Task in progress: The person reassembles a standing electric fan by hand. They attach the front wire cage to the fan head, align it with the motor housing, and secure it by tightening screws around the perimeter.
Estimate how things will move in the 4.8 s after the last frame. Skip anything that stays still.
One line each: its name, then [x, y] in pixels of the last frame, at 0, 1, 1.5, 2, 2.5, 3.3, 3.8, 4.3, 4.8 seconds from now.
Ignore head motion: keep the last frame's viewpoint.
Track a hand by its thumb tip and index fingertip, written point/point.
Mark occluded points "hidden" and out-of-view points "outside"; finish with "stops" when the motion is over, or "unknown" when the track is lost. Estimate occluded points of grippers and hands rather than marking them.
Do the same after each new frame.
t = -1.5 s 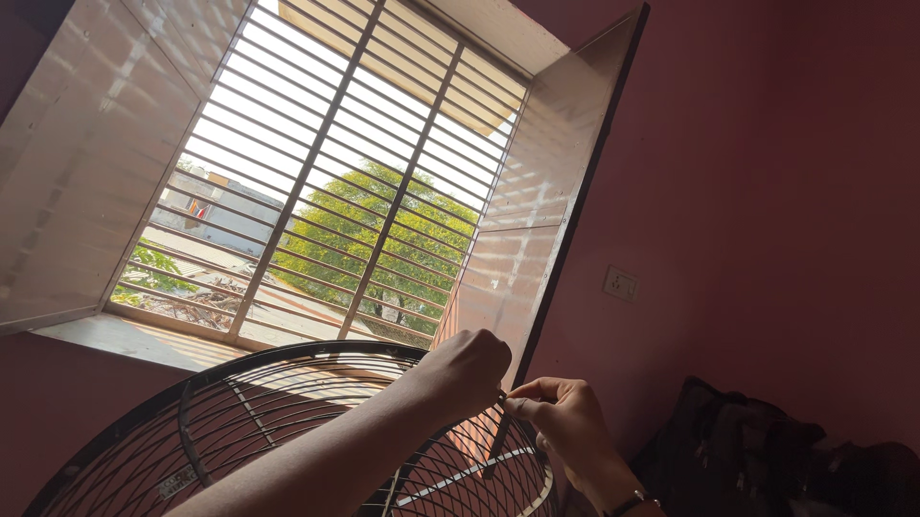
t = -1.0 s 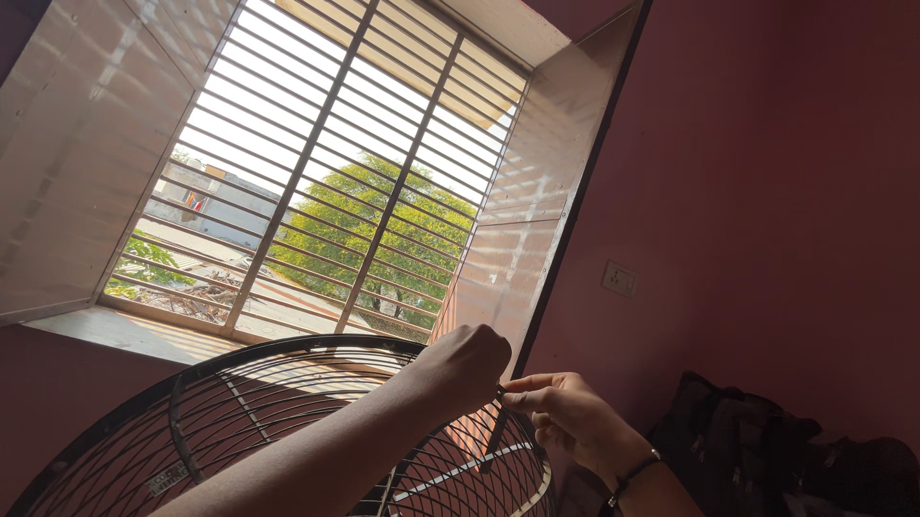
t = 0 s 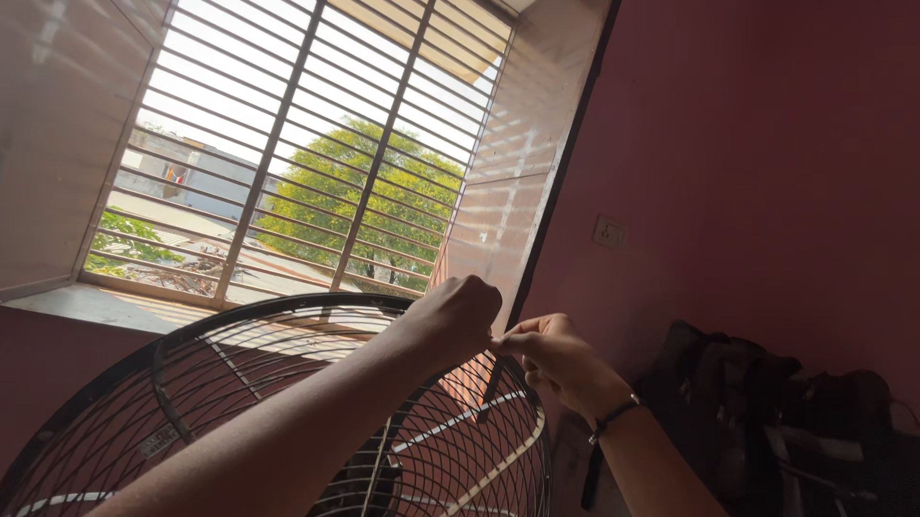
left hand: [491, 339]/[480, 322] [490, 330]/[499, 301] [422, 298]/[420, 284] [321, 291]/[322, 289] [307, 293]/[313, 288] [314, 284]/[314, 282] [312, 287]/[318, 281] stops
right hand: [490, 343]/[505, 352] [502, 342]/[500, 337] [497, 343]/[499, 341] [501, 341]/[496, 337] [495, 337]/[494, 335] stops

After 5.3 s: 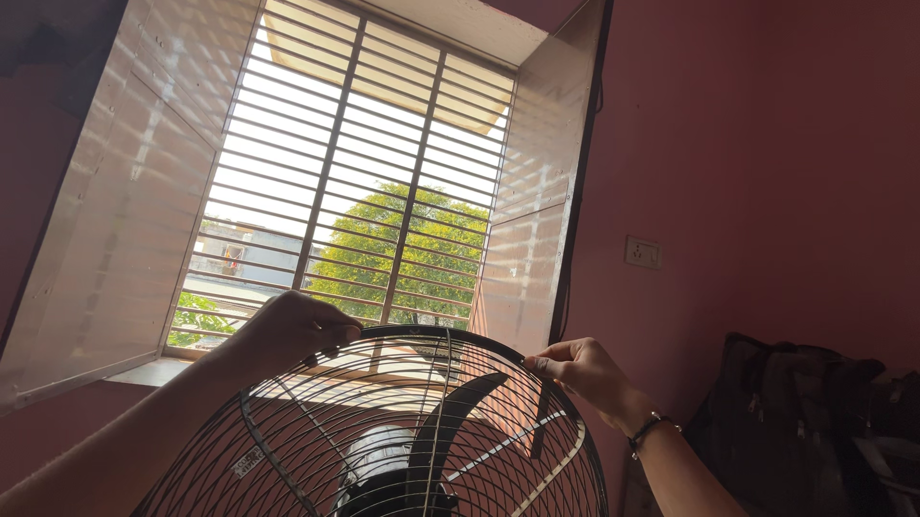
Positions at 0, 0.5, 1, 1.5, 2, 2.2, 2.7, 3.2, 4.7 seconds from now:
left hand: [352, 337]/[359, 329] [352, 331]/[359, 330] [360, 335]/[359, 327] [498, 345]/[489, 340] [518, 362]/[502, 350] [519, 360]/[500, 348] [513, 357]/[492, 343] [503, 352]/[485, 344] [504, 355]/[482, 342]
right hand: [528, 364]/[529, 371] [530, 365]/[529, 367] [531, 362]/[528, 364] [529, 362]/[527, 365] [525, 362]/[525, 365] [567, 346]/[553, 353] [618, 463]/[603, 478] [604, 489]/[598, 482] [589, 496]/[592, 484]

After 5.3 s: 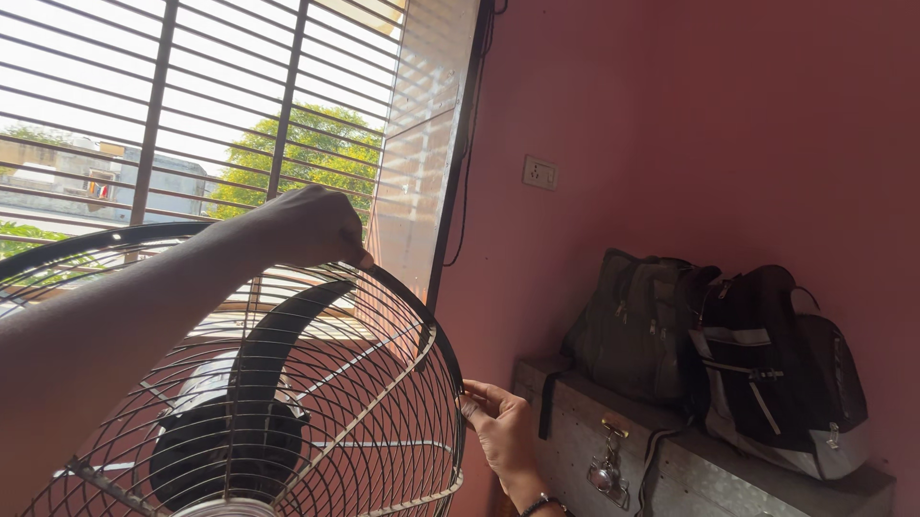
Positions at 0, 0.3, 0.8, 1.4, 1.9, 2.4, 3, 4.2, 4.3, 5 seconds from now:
left hand: [369, 266]/[351, 256] [418, 332]/[421, 307] [417, 422]/[441, 371] [442, 403]/[429, 377] [430, 411]/[432, 379] [435, 413]/[430, 377] [447, 414]/[441, 386] [395, 437]/[416, 352] [378, 439]/[403, 352] [153, 484]/[146, 353]
right hand: [461, 396]/[458, 382] [459, 398]/[459, 387] [456, 394]/[455, 391] [449, 389]/[447, 388] [445, 383]/[447, 376] [449, 383]/[452, 375] [456, 383]/[456, 378] [395, 398]/[433, 332] [383, 390]/[422, 324] [161, 433]/[163, 356]

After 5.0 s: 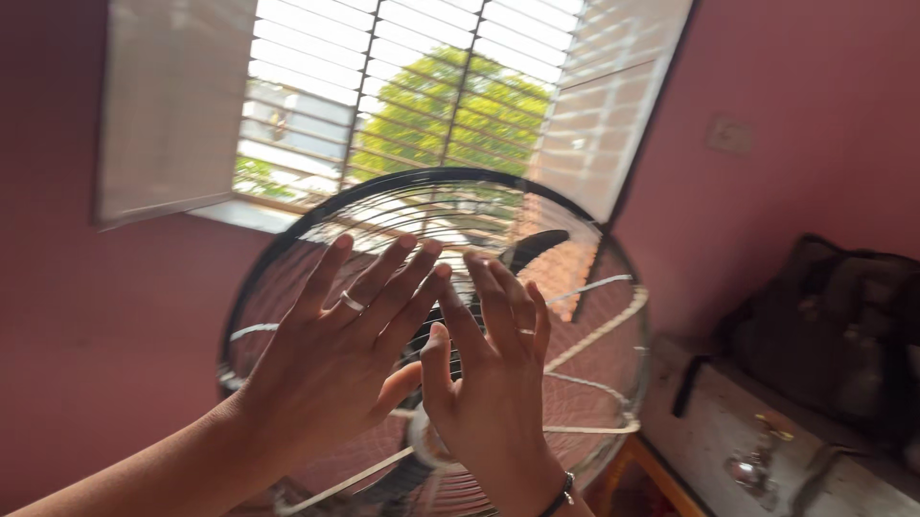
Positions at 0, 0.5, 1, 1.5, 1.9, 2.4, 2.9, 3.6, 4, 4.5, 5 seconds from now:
left hand: [429, 369]/[437, 273] [117, 397]/[104, 294] outside outside outside [218, 155]/[225, 75] [329, 190]/[363, 118] [372, 253]/[393, 210] [387, 265]/[391, 251] [410, 266]/[421, 262] [437, 258]/[438, 263]
right hand: [439, 335]/[444, 278] [112, 401]/[131, 294] outside outside outside [214, 148]/[242, 88] [330, 177]/[375, 132] [420, 205]/[439, 166] [416, 209]/[426, 183] [420, 279]/[432, 265] [444, 277]/[456, 264]

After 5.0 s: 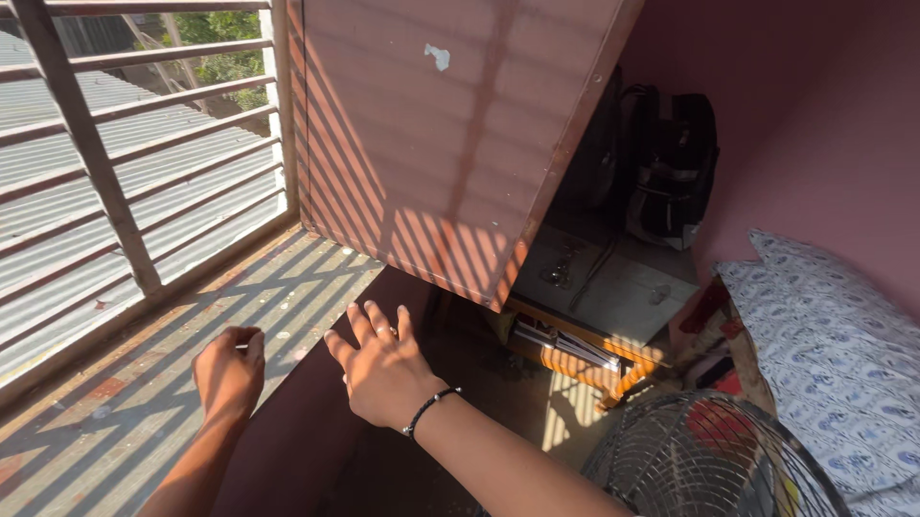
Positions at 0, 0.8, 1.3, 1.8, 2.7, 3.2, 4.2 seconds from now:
small metal nut: [241, 346] [525, 335] [708, 390] [720, 397] [714, 393] [709, 390] [702, 386]
left hand: [262, 323]/[257, 321] [525, 338]/[522, 327] [705, 398]/[701, 386] [718, 399]/[715, 388] [710, 395]/[706, 385] [705, 391]/[695, 384] [705, 386]/[691, 380]
right hand: [351, 372]/[333, 330] [545, 380]/[544, 323] [769, 398]/[766, 389] [731, 423]/[716, 413] [723, 417]/[710, 402] [732, 416]/[709, 396] [706, 409]/[696, 396]

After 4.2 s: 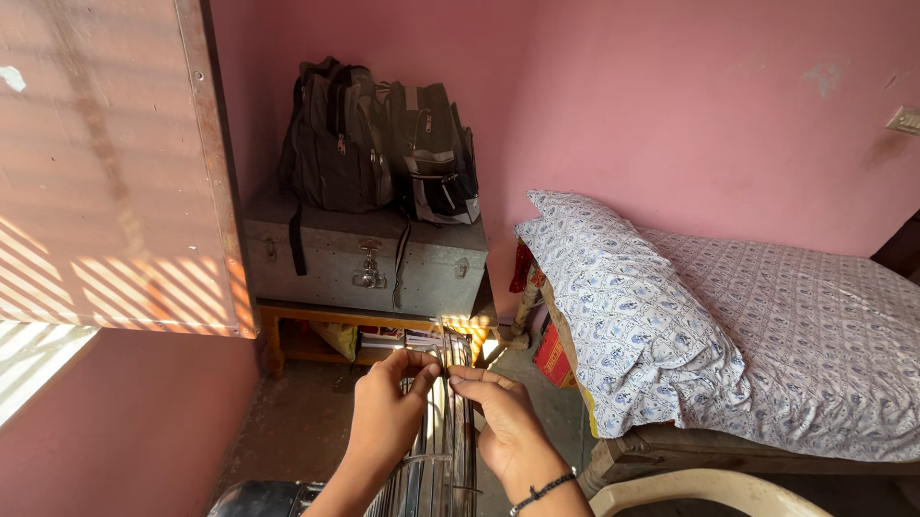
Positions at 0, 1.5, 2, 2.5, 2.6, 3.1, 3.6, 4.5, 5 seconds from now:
left hand: [435, 365]/[429, 362] [443, 377]/[443, 376] [439, 377]/[441, 372] [440, 378]/[436, 376] [438, 377]/[435, 376] [441, 376]/[425, 378] [433, 379]/[434, 374] [437, 368]/[426, 364] [433, 373]/[430, 371]

